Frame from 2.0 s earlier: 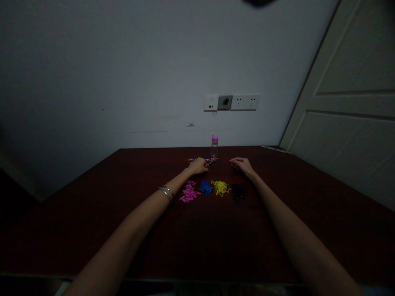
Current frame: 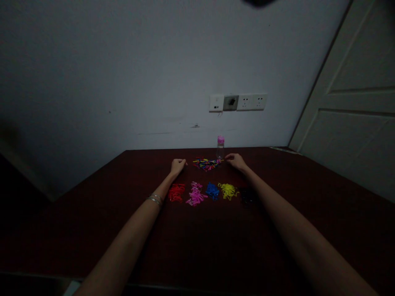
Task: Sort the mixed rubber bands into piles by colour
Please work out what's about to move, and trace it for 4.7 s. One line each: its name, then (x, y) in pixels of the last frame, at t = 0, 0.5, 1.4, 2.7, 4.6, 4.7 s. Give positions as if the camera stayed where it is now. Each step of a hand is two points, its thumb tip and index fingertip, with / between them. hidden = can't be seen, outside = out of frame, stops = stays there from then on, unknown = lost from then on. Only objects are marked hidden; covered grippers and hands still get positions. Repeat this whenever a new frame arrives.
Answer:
right hand: (228, 161)/(225, 159) (223, 160)/(223, 159) (227, 163)/(226, 161) (240, 166)/(238, 168) stops

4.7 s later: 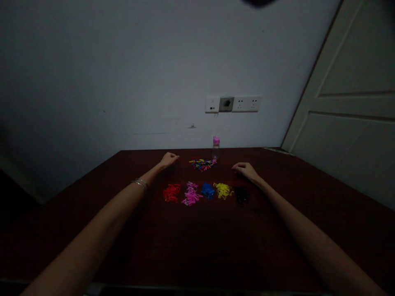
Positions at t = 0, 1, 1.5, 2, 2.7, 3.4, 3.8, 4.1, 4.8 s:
red rubber band: hidden (204, 170) (203, 169) (207, 168) (204, 172) (181, 186) hidden hidden hidden
left hand: (179, 157)/(178, 161) (180, 158)/(181, 163) (180, 158)/(181, 163) (180, 158)/(181, 163) (180, 158)/(181, 163) (180, 157)/(181, 163) (182, 159)/(182, 161) (183, 162)/(183, 161) (189, 163)/(189, 163)
right hand: (234, 168)/(233, 169) (207, 172)/(204, 171) (204, 170)/(204, 171) (208, 168)/(208, 169) (204, 171)/(204, 172) (186, 184)/(184, 185) (227, 167)/(226, 167) (232, 165)/(232, 167) (232, 167)/(231, 169)

